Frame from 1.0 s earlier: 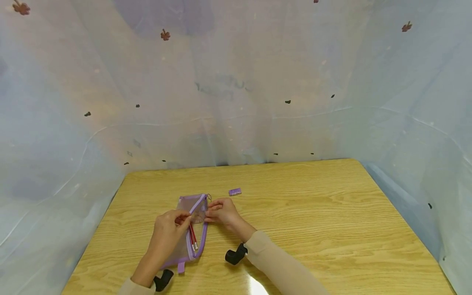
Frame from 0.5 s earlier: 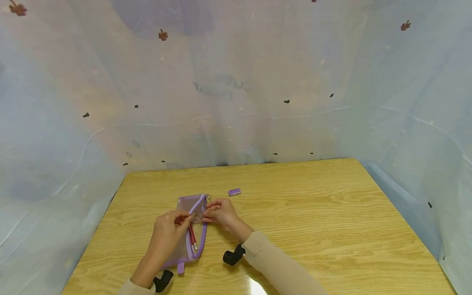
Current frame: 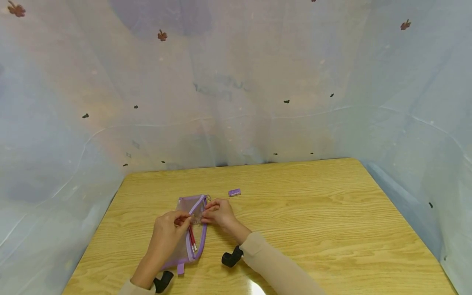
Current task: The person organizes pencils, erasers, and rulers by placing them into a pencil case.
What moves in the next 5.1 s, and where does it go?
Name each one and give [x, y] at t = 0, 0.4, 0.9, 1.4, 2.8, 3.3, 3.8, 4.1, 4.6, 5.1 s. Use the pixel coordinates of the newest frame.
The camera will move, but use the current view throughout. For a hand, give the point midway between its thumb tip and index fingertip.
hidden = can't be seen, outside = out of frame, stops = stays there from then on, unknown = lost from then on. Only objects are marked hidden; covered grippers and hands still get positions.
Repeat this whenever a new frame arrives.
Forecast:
right hand: [200, 212] [199, 213] [199, 213] [203, 209] [220, 199] [224, 196] [229, 193] stops

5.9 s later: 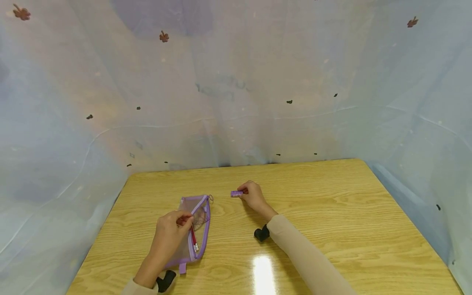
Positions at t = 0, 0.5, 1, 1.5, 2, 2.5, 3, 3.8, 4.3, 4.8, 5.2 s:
small purple eraser: [237, 193] [235, 195] [231, 198] [224, 202] [215, 206] [207, 210] [205, 212] [200, 216] [199, 218] stops
right hand: [236, 193] [234, 195] [230, 198] [223, 203] [216, 206] [207, 210] [203, 213] [199, 217] [198, 219] [202, 213] [210, 208]

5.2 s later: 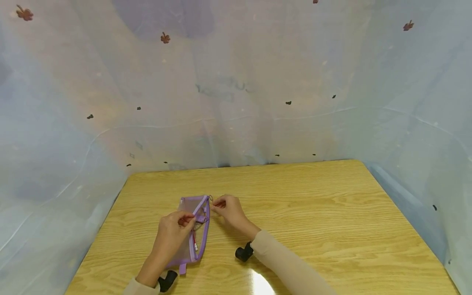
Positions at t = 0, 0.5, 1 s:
right hand: [209, 208] [222, 204] unknown

